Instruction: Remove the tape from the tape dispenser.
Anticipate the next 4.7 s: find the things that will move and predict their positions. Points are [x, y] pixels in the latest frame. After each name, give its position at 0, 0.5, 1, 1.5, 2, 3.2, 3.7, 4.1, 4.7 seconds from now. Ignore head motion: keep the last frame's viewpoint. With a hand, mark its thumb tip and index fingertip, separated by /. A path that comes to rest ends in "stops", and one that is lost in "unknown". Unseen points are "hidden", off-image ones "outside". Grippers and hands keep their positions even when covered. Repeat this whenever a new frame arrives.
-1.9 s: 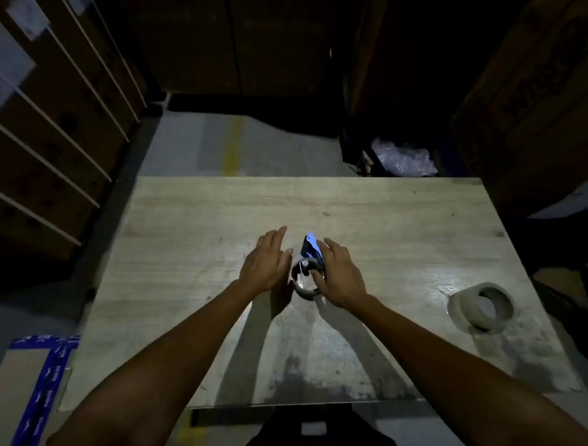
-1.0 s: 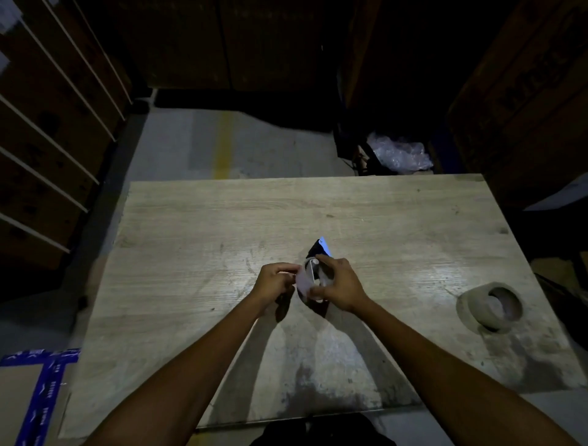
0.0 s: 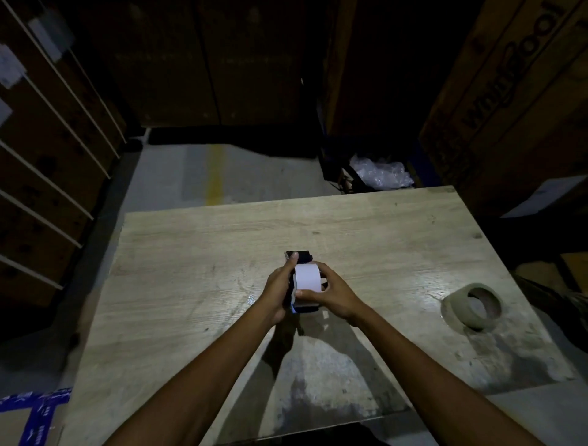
blue tape dispenser: [298, 280] [304, 277] [310, 275] [329, 276] [342, 274] [338, 270] [353, 282] [339, 293] [314, 279]
nearly empty tape roll: [308, 280] [313, 287] [327, 285] [351, 284] [364, 285] [376, 262] [362, 258] [348, 261] [361, 263]
left hand: [298, 255]/[309, 266] [300, 248]/[311, 260] [303, 254]/[316, 264] [331, 253]/[341, 274] [353, 251]/[353, 275] [321, 248]/[342, 251] [349, 248]/[353, 246] [337, 264]/[340, 263] [305, 255]/[311, 259]
right hand: [294, 290]/[302, 264] [307, 270]/[304, 275] [316, 302]/[317, 266] [343, 307]/[338, 265] [365, 313]/[356, 265] [365, 262]/[352, 243] [345, 235]/[363, 249] [337, 261]/[336, 248] [351, 277]/[352, 245]

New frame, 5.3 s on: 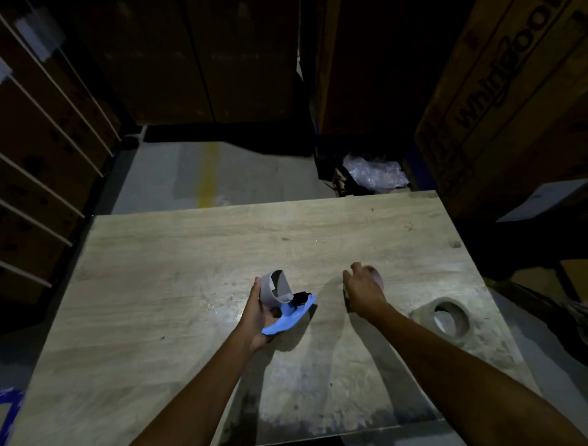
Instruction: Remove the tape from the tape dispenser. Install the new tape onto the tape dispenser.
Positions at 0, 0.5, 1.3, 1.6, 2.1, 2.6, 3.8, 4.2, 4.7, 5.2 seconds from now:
blue tape dispenser: [286, 306] [295, 311] [293, 315] [296, 314] [292, 309] [292, 310] [293, 310] [295, 307] [295, 315] [301, 341]
nearly empty tape roll: [368, 280] [356, 281] stops
full clear tape roll: [446, 320] [446, 320] [435, 312] [357, 294] [282, 313] [278, 323] [276, 330] [280, 329] [278, 312] [304, 320]
left hand: [260, 279]/[293, 296] [264, 293]/[286, 311] [280, 310]/[284, 286] [270, 308]/[275, 300] [266, 331]/[268, 334] [258, 322]/[267, 334] [271, 318]/[270, 323] [268, 318]/[270, 320] [262, 305]/[273, 298] [291, 310]/[295, 304]
right hand: [354, 303]/[349, 282] [365, 299]/[364, 268] [417, 325]/[414, 324] [343, 323]/[349, 325] [288, 357]/[283, 347] [278, 364]/[273, 353] [296, 336]/[293, 318] [301, 344]/[294, 325] [282, 335]/[288, 328] [301, 336]/[324, 299]

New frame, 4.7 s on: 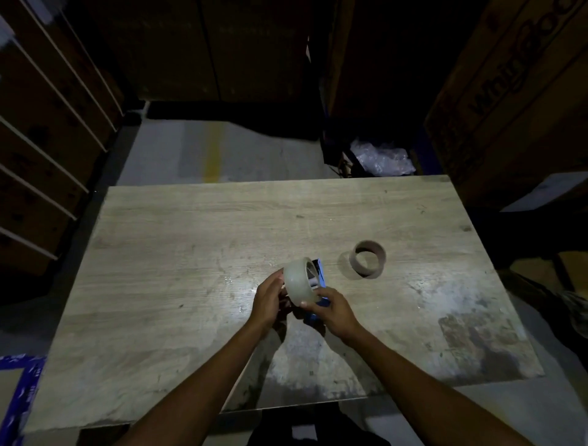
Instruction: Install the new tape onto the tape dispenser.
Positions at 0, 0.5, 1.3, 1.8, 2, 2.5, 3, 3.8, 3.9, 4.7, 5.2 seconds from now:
blue tape dispenser: [313, 287] [319, 311] [318, 310] [318, 310] [318, 309] [318, 310] [319, 313] [313, 329] [312, 331] [292, 295] [270, 280]
full clear tape roll: [300, 281] [323, 289] [323, 289] [320, 289] [321, 289] [321, 292] [321, 295] [319, 307] [317, 312] [296, 308] [289, 292]
left hand: [282, 277]/[292, 270] [309, 282]/[313, 277] [312, 277]/[311, 276] [311, 262]/[309, 273] [295, 266]/[301, 283] [315, 270]/[317, 270] [322, 266]/[324, 276] [317, 277]/[320, 295] [316, 281]/[320, 299] [290, 272]/[305, 282] [265, 240]/[294, 268]
right hand: [301, 305]/[306, 299] [320, 306]/[342, 273] [327, 299]/[327, 286] [321, 290]/[323, 278] [326, 268]/[326, 270] [325, 265]/[325, 269] [326, 265]/[327, 271] [327, 277]/[333, 286] [323, 285]/[328, 292] [305, 269]/[306, 274] [286, 250]/[291, 255]

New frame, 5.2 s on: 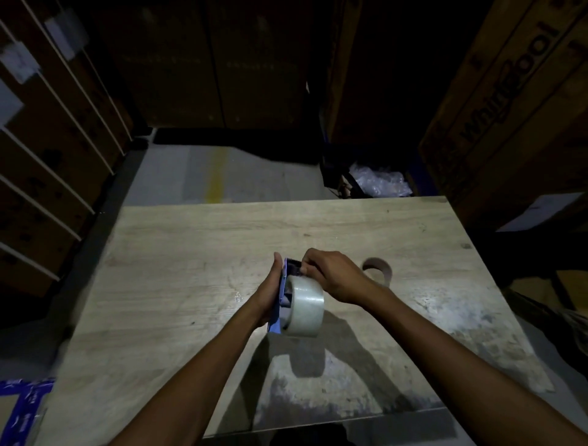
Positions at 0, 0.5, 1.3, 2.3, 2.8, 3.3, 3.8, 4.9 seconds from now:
blue tape dispenser: [285, 294] [281, 273] [281, 267] [295, 260] [313, 261] [323, 262] [330, 263] [295, 268]
full clear tape roll: [303, 306] [292, 298] [291, 300] [303, 297] [322, 296] [336, 296] [347, 287] [325, 288]
left hand: [280, 256]/[307, 283] [276, 230]/[303, 253] [264, 221]/[307, 250] [290, 216]/[321, 239] [318, 210]/[328, 232] [327, 215]/[330, 251] [323, 232]/[336, 248] [282, 253]/[298, 248]
right hand: [302, 264]/[306, 269] [294, 239]/[297, 245] [291, 217]/[294, 226] [299, 225]/[300, 234] [317, 237]/[318, 232] [324, 240]/[331, 234] [326, 231]/[333, 238] [344, 308]/[338, 279]

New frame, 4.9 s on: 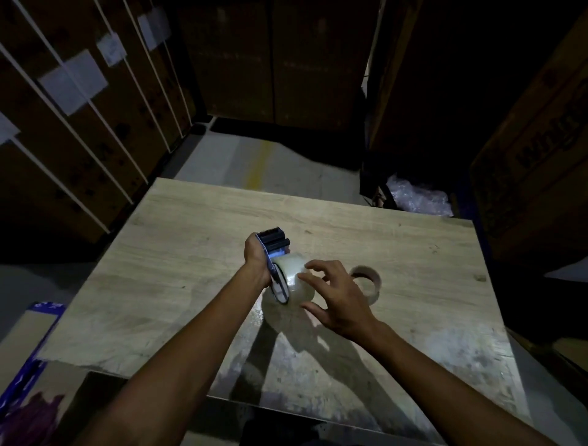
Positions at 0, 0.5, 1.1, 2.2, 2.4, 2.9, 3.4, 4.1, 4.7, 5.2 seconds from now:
blue tape dispenser: [273, 256] [266, 255] [269, 258] [270, 248] [266, 243] [255, 236] [244, 229] [239, 226] [239, 231] [243, 233]
full clear tape roll: [292, 279] [279, 278] [279, 291] [268, 279] [262, 274] [252, 266] [239, 260] [234, 260] stops
left hand: [264, 238]/[280, 236] [258, 238]/[273, 239] [268, 236]/[271, 245] [276, 220]/[295, 238] [274, 216]/[290, 234] [258, 207]/[280, 226] [235, 189]/[272, 219] [229, 186]/[265, 215] [235, 191]/[261, 220] [242, 206]/[260, 222]
right hand: [299, 300]/[302, 271] [291, 280]/[288, 273] [277, 253]/[281, 251] [276, 216]/[281, 223] [276, 210]/[278, 218] [264, 202]/[265, 209] [261, 197]/[258, 204] [250, 186]/[250, 194] [253, 204]/[248, 210] [253, 213]/[250, 212]

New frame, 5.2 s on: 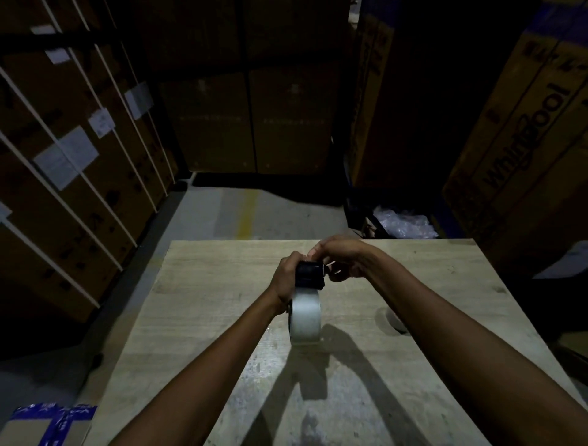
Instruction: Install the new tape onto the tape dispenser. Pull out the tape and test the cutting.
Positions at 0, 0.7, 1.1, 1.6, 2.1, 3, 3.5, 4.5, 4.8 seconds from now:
blue tape dispenser: [306, 283] [318, 267] [337, 266] [349, 275] [322, 294] [288, 313] [273, 311] [274, 313] [284, 317]
full clear tape roll: [305, 316] [337, 294] [363, 287] [372, 283] [340, 298] [301, 312] [282, 304] [282, 306] [292, 310]
left hand: [305, 258]/[317, 270] [305, 245]/[323, 247] [326, 247]/[342, 241] [317, 278]/[314, 280] [298, 302]/[299, 305] [272, 330]/[279, 329] [272, 341]/[277, 333] [272, 349]/[281, 334] [280, 344]/[279, 326]
right hand: [315, 262]/[312, 262] [335, 283]/[318, 312] [357, 275]/[344, 285] [373, 271]/[362, 267] [339, 284]/[336, 267] [293, 314]/[293, 295] [274, 313]/[270, 281] [272, 320]/[275, 296] [281, 324]/[283, 295]

